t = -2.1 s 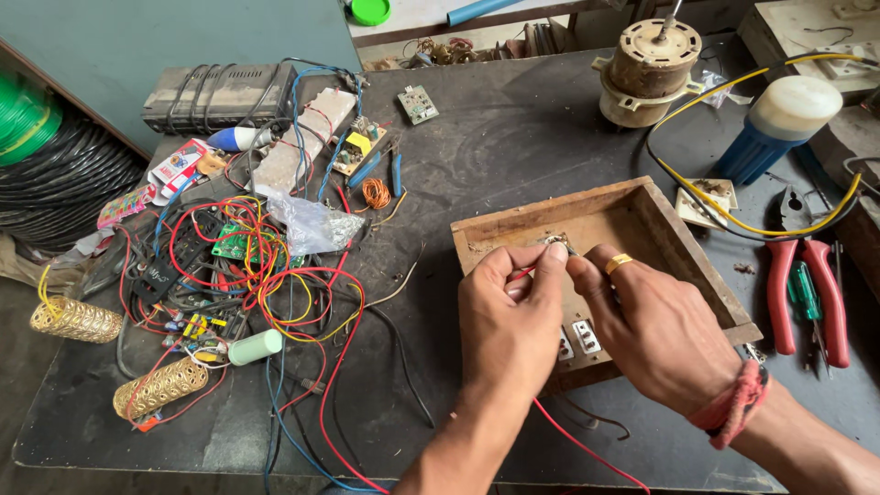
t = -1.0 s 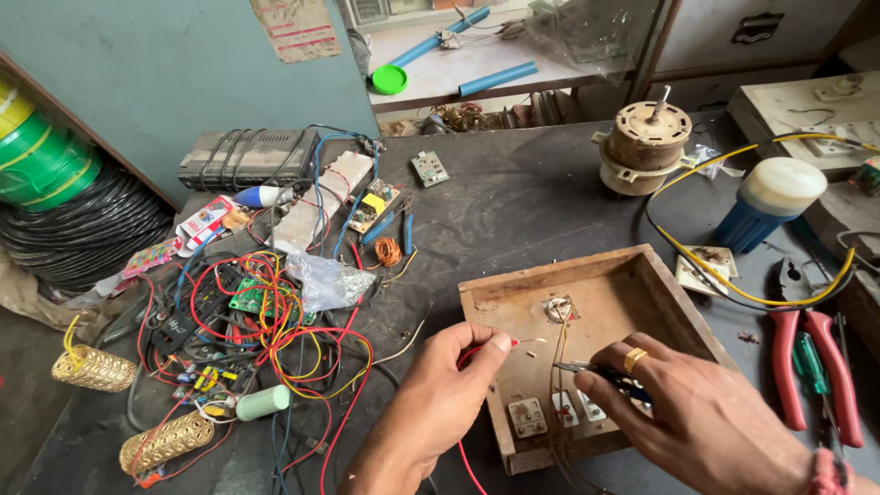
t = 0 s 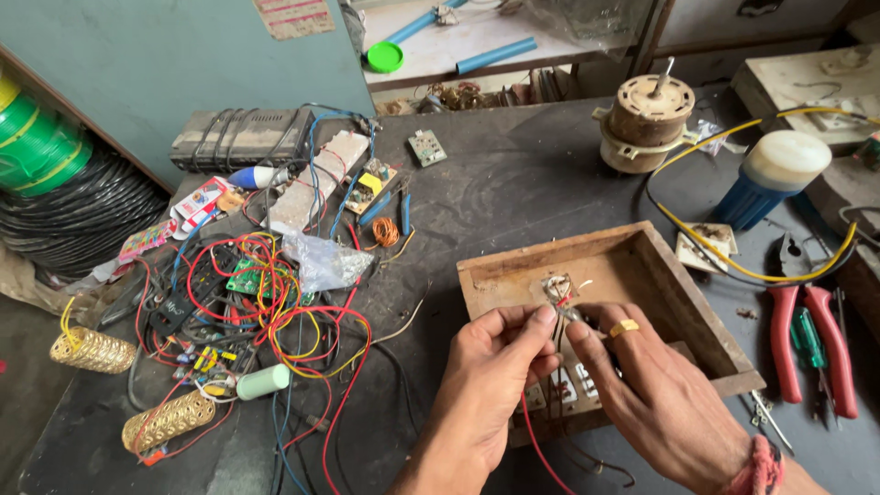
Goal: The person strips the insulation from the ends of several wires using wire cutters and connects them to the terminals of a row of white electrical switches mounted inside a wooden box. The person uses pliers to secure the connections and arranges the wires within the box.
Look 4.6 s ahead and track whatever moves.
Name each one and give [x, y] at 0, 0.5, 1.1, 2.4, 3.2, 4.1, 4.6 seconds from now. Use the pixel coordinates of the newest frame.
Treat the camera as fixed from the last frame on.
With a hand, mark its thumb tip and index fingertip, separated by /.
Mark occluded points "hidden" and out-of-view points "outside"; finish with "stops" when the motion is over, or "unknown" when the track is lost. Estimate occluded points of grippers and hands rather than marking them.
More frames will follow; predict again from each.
long red wire: [533, 440] [547, 436] hidden [537, 433] [544, 449] [562, 481] [537, 439]
left hand: [546, 311]/[552, 320] [551, 309]/[560, 319] [612, 340]/[599, 353] [534, 314]/[544, 324] [542, 316]/[553, 316] stops
right hand: [584, 352]/[579, 312] [579, 345]/[589, 325] [692, 277]/[682, 268] [575, 352]/[574, 313] [577, 353]/[574, 315] [574, 355]/[571, 317] [569, 352]/[570, 306]

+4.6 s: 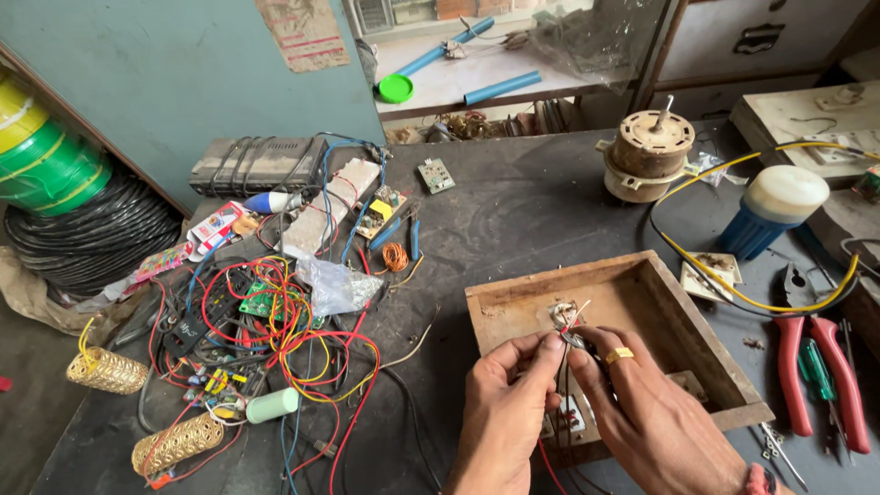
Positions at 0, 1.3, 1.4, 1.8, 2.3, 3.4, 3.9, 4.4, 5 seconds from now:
blue-handled wire cutters: [588, 351] [584, 341] [587, 331] [595, 349] [604, 371] [583, 363] [590, 331] [741, 275] [767, 362]
long red wire: [549, 465] outside outside outside [514, 473] [544, 480] [547, 356] [436, 486] [460, 493]
left hand: [556, 340]/[565, 344] [562, 332]/[570, 345] [569, 329]/[575, 336] [562, 335]/[561, 343] [534, 349]/[538, 356] [547, 347]/[555, 354] [574, 331]/[574, 337] [532, 388]/[533, 391] [540, 407]/[540, 414]
right hand: [579, 378]/[579, 332] [572, 356]/[594, 362] [590, 347]/[598, 352] [702, 307]/[682, 312] [592, 380]/[601, 356] [573, 378]/[580, 351] [592, 343]/[590, 341] [746, 277]/[753, 302] [588, 423]/[568, 390]

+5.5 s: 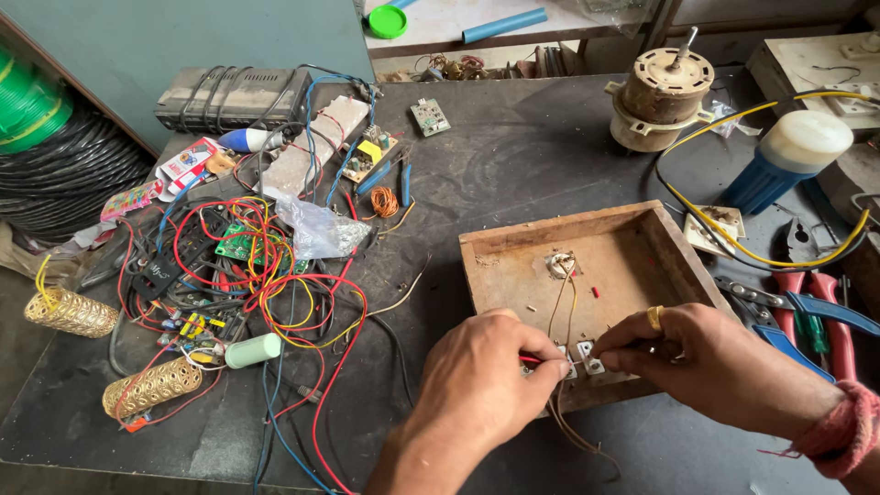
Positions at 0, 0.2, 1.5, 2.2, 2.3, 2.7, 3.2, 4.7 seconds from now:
blue-handled wire cutters: [777, 312] [777, 312] [777, 312] [777, 312] [777, 312] [777, 312] [777, 312] [806, 216]
long red wire: [529, 360] [551, 360] [564, 367] [513, 456] [515, 456] [516, 466] [522, 473] [542, 448]
left hand: [562, 366]/[550, 359] [583, 367]/[575, 359] [565, 368]/[561, 369] [566, 369]/[559, 363] [565, 370]/[558, 364] [561, 368]/[557, 366] [560, 372]/[560, 374] [544, 289]/[542, 286]
right hand: [616, 366]/[598, 353] [627, 367]/[616, 353] [638, 363]/[634, 354] [613, 375]/[603, 366] [616, 377]/[606, 367] [622, 368]/[614, 364] [620, 365]/[643, 356] [779, 306]/[790, 284]

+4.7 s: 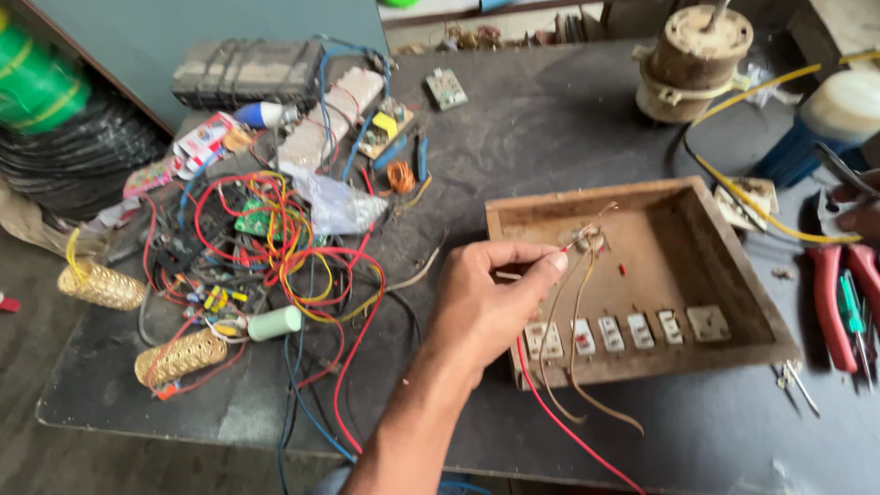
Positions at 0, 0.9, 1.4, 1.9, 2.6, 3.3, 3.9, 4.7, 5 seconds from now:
blue-handled wire cutters: [853, 179] [600, 262] [595, 269] [595, 271] [596, 259] [614, 256] outside [862, 301] [862, 301]
long red wire: [557, 419] [535, 352] [537, 355] [541, 359] [540, 393] [573, 405] [497, 408] [484, 442] [579, 336]
left hand: [562, 259]/[559, 257] [551, 255]/[562, 259] [554, 257]/[564, 258] [557, 258]/[567, 253] [561, 246]/[571, 263] [584, 231]/[591, 255] [578, 286]/[574, 294] [581, 323]/[571, 323] [593, 339]/[586, 340]
right hand: [815, 278]/[829, 255] [605, 312]/[606, 247] [596, 318]/[594, 240] [600, 314]/[604, 256] [600, 298]/[604, 260] [612, 281]/[622, 265] [635, 289]/[638, 256] [649, 329]/[634, 320] [645, 342]/[635, 332]

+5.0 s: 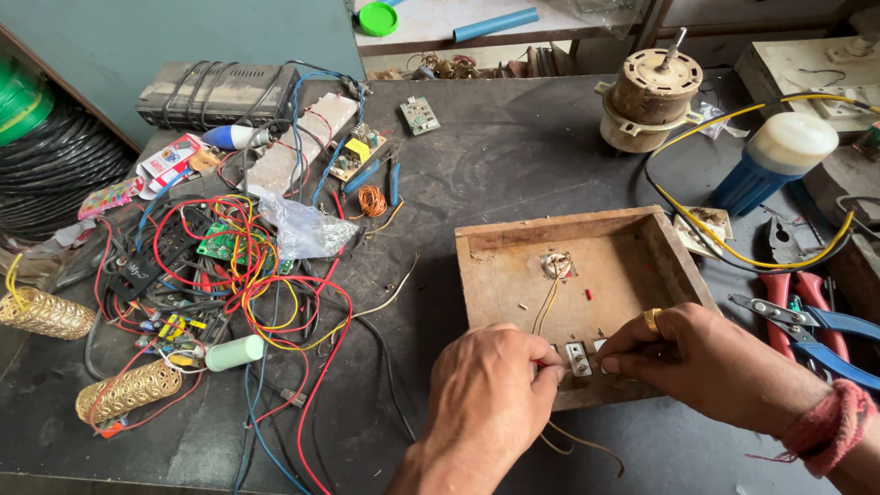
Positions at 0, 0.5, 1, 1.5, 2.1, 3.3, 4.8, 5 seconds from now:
long red wire: [547, 366] [501, 421] [454, 479] [466, 462] [458, 472] [509, 457] [521, 419] [525, 416]
left hand: [561, 368]/[555, 369] [549, 376]/[546, 376] [521, 341]/[516, 340] [532, 373]/[532, 403] [509, 331]/[513, 323] [537, 349]/[536, 344] [523, 316]/[504, 308] [510, 311]/[516, 301]
right hand: [611, 370]/[602, 360] [606, 366]/[622, 362] [616, 346]/[610, 340] [613, 344]/[609, 338] [611, 336]/[607, 324] [599, 323]/[591, 316] [584, 325]/[584, 345] [599, 327]/[591, 357]

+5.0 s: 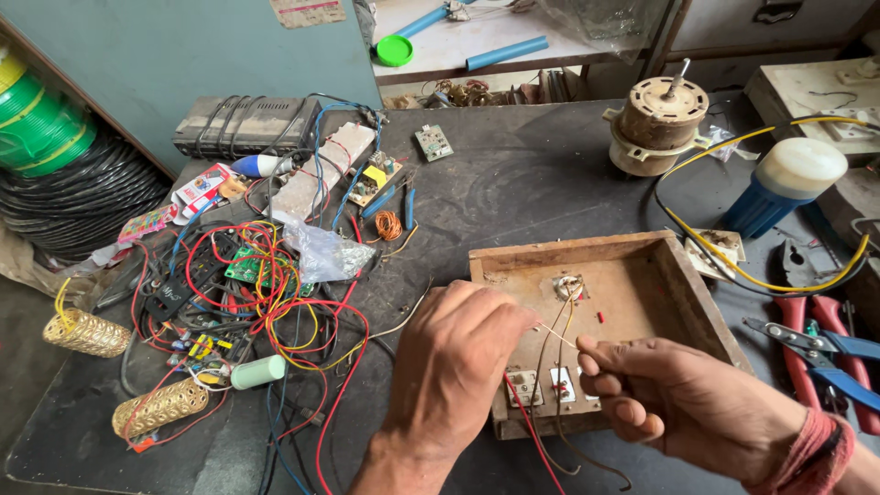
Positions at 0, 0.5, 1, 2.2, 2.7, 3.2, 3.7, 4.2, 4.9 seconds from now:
long red wire: [533, 433] [527, 421] [489, 384] hidden [503, 409] [395, 318] [200, 279] [283, 239] [298, 237]
thin tan wire: [540, 357] [540, 357] [547, 349] [522, 319] stops
thin tan wire: [560, 371] [560, 371] hidden [558, 303] [548, 374] stops
left hand: [518, 330]/[524, 320] [503, 306]/[491, 299] [441, 264]/[428, 263] unknown
right hand: [606, 346]/[598, 375] [601, 362]/[590, 293] [561, 353]/[562, 287] [569, 372]/[543, 331] [711, 315]/[697, 281] [605, 397]/[583, 364] [449, 164]/[457, 177] [540, 299]/[535, 263] [633, 370]/[620, 347]

